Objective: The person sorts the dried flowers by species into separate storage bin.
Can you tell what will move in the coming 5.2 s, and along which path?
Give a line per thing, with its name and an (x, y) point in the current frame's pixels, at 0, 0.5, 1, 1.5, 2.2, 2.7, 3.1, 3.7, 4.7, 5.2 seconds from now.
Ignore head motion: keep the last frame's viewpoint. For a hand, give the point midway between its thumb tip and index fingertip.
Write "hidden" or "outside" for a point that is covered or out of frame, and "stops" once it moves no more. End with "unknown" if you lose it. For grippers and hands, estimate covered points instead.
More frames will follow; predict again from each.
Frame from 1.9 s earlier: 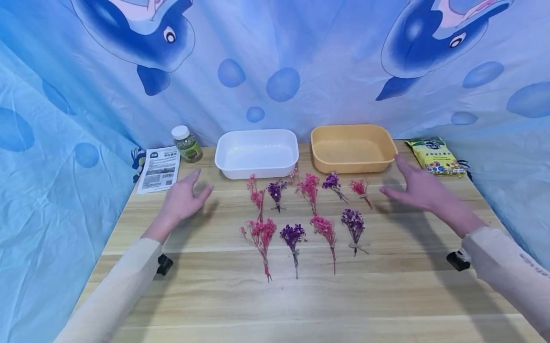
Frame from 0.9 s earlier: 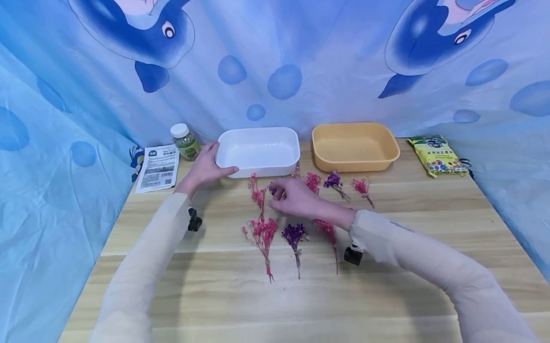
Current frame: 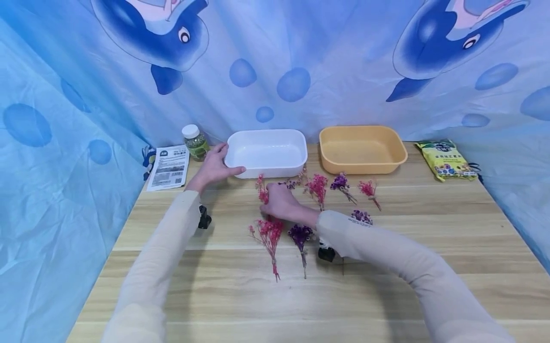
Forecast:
slender pink dried flower sprig: (264, 195) (262, 196) (263, 193) (264, 181) (268, 166) (266, 152) (263, 168) stops
right hand: (259, 204) (262, 205) (259, 198) (258, 187) (266, 170) (264, 155) (264, 150) (272, 151) (322, 185) (318, 190)

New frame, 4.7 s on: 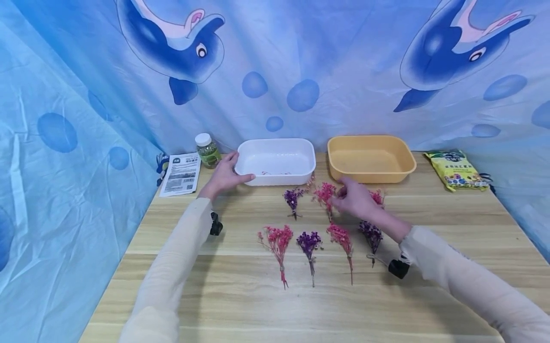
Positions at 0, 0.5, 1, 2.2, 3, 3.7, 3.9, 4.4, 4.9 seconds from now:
bushy pink dried flower sprig: (326, 195) (326, 195) (326, 194) (326, 191) (319, 172) (291, 155) (286, 152) (274, 155) (280, 167)
right hand: (330, 191) (327, 197) (323, 196) (328, 189) (321, 170) (294, 155) (288, 152) (276, 154) (274, 154)

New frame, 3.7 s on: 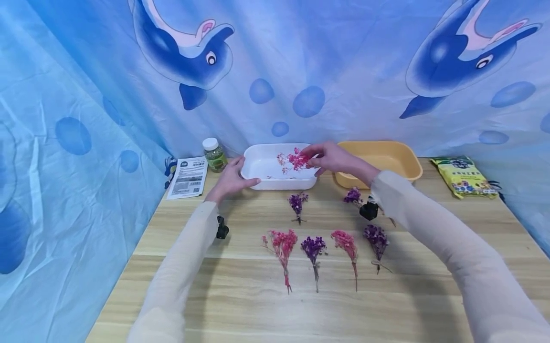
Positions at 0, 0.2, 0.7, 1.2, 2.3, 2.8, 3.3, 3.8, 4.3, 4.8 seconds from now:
bushy pink dried flower sprig: (297, 159) (292, 157) (280, 160) (286, 172) stops
right hand: (300, 159) (294, 156) (281, 159) (280, 159) (370, 175) (395, 203) (386, 205) (383, 204) (386, 203) (387, 201)

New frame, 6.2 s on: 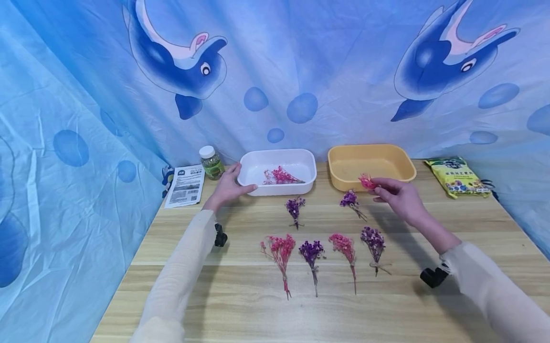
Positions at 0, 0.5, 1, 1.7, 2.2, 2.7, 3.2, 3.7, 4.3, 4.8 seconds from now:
small pink dried flower sprig: (369, 184) (345, 171) (310, 161) (290, 156) (290, 169) stops
right hand: (372, 184) (347, 171) (310, 160) (291, 155) (293, 156) (295, 201) (286, 252) (278, 255) (267, 255) (271, 253)

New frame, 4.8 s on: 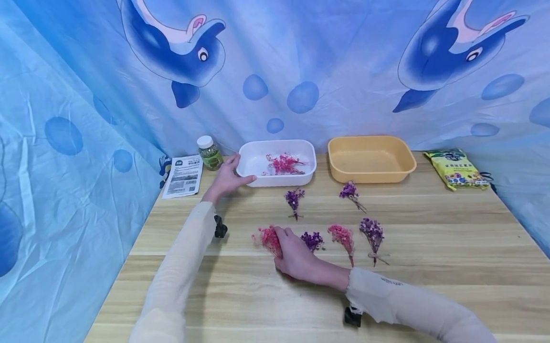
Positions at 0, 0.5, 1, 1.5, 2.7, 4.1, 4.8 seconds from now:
large pink dried flower bunch: (272, 243) (275, 233) (278, 222) (285, 202) (281, 164) (276, 168) (275, 168)
right hand: (270, 245) (269, 237) (276, 229) (284, 211) (284, 172) (283, 157) (327, 187)

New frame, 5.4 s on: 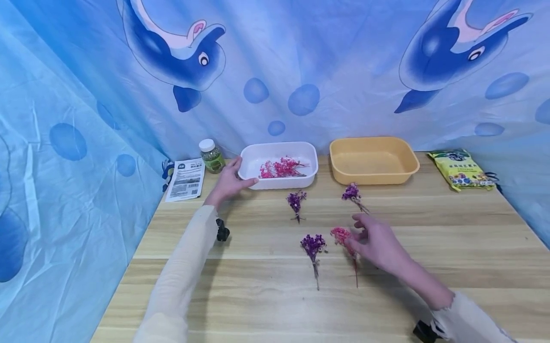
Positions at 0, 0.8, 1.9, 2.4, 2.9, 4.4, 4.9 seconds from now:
long-stemmed pink dried flower sprig: (345, 240) (345, 241) (346, 233) (342, 219) (336, 195) (283, 145) (282, 165)
right hand: (347, 231) (345, 245) (344, 237) (341, 223) (332, 198) (280, 146) (275, 141)

